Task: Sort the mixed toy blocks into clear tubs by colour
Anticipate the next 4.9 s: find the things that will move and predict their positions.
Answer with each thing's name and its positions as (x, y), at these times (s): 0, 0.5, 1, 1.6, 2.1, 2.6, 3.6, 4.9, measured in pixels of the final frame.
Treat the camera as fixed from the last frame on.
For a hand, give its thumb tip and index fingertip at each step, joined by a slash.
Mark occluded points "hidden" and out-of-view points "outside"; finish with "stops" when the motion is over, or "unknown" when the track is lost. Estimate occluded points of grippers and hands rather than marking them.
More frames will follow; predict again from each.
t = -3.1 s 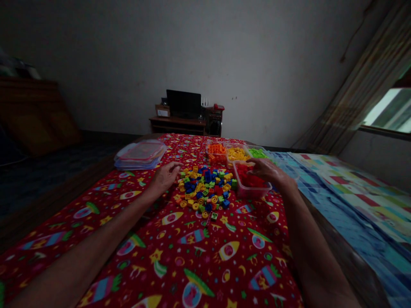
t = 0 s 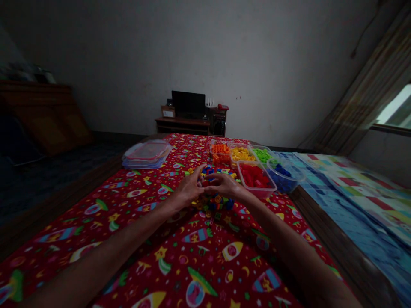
pile of mixed toy blocks: (213, 198) (213, 198) (213, 198) (213, 198) (213, 198) (205, 190) (205, 197) (205, 197)
handful of red blocks: (205, 183) (238, 165) (257, 172) hidden hidden hidden hidden hidden
left hand: (209, 188)/(208, 166) (209, 182)/(208, 160) (199, 178)/(204, 162) (198, 179)/(204, 170) (191, 175)/(194, 167) (200, 163)/(204, 164) (195, 175)/(200, 175) (208, 170)/(209, 168)
right hand: (206, 189)/(202, 184) (236, 164)/(232, 164) (260, 161)/(254, 156) unknown

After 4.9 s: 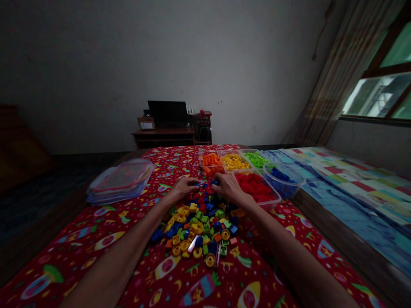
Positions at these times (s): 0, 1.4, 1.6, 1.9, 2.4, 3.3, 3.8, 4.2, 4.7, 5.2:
handful of blue blocks: (215, 183) (286, 173) hidden hidden hidden hidden hidden hidden hidden hidden
handful of blue blocks: hidden hidden hidden hidden hidden hidden hidden (194, 191) (206, 191) (221, 184)
left hand: (201, 188)/(202, 184) (204, 182)/(203, 182) (203, 183)/(201, 182) (203, 186)/(209, 180) (205, 193)/(206, 195) (205, 197)/(204, 192) (202, 185)/(195, 191) (195, 179)/(204, 186) (191, 177)/(202, 180) (182, 176)/(186, 178)
right hand: (214, 185)/(213, 181) (280, 150)/(278, 149) (259, 149)/(254, 150) (224, 182)/(215, 182) (223, 191)/(213, 189) (225, 190)/(216, 189) (224, 187)/(214, 185) (198, 197)/(191, 186) (205, 196)/(199, 192) unknown

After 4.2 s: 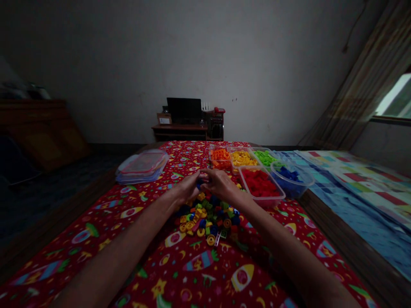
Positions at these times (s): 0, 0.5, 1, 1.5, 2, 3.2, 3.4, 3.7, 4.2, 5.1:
pile of mixed toy blocks: (207, 217) (207, 217) (207, 217) (207, 217) (207, 217) (204, 202) (199, 196) (206, 205) stops
handful of blue blocks: (201, 181) (212, 182) (226, 176) (242, 170) (294, 170) hidden hidden hidden hidden hidden
left hand: (203, 170)/(210, 177) (200, 168)/(209, 172) (191, 166)/(195, 168) (195, 171)/(197, 172) (197, 172)/(198, 175) (237, 228)/(238, 219) (220, 212)/(223, 206) (206, 190)/(210, 187) (211, 193)/(213, 185) (210, 213)/(210, 209)
right hand: (204, 186)/(198, 176) (210, 186)/(206, 182) unknown

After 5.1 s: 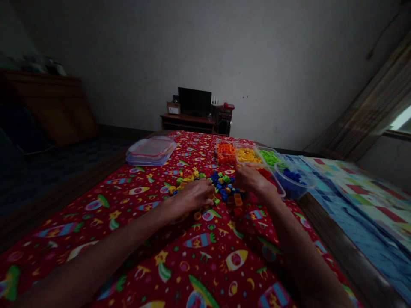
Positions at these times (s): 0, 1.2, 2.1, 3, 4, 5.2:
handful of yellow blocks: hidden hidden hidden hidden (189, 185) (202, 174)
left hand: (211, 202)/(212, 197) (183, 163)/(188, 163) (185, 175)/(190, 176) (182, 185)/(190, 185) (185, 191)/(189, 192) (204, 180)/(208, 162)
right hand: (236, 184)/(237, 183) (252, 142)/(252, 142) (213, 182)/(211, 186) (210, 192)/(205, 195) (207, 208)/(205, 205) (203, 173)/(205, 180)

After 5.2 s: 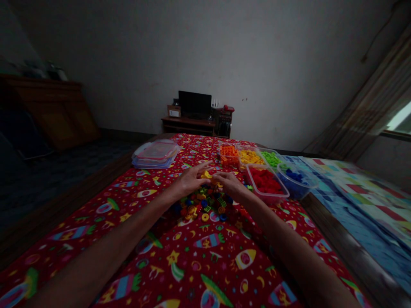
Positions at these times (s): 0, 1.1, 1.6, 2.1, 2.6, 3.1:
handful of yellow blocks: (207, 175) (253, 154) hidden hidden hidden hidden
left hand: (210, 181)/(214, 164) (192, 164)/(194, 158) (189, 175)/(190, 172) (197, 186)/(198, 185) (188, 183)/(189, 181) (193, 179)/(194, 177)
right hand: (210, 174)/(211, 181) (248, 139)/(252, 143) (227, 163)/(224, 167) (205, 195)/(203, 198) (214, 189)/(210, 194) (212, 187)/(205, 187)

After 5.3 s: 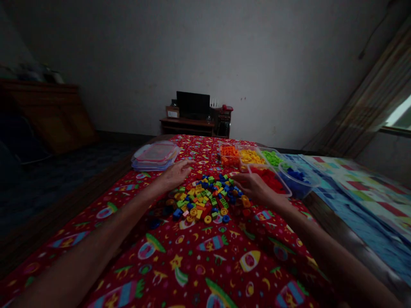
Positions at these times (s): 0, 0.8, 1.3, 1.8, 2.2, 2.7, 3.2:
pile of mixed toy blocks: (205, 198) (210, 194) (209, 189) stops
right hand: (236, 184)/(231, 182) (220, 202)/(216, 186) (217, 187)/(213, 189) (216, 190)/(213, 192) (207, 202)/(201, 197) (206, 196)/(205, 195) (200, 212)/(198, 212)

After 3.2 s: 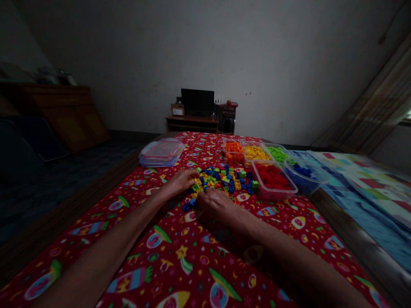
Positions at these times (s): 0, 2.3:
left hand: (195, 182)/(200, 178) (188, 172)/(190, 166)
right hand: (204, 206)/(202, 206) (244, 146)/(245, 149)

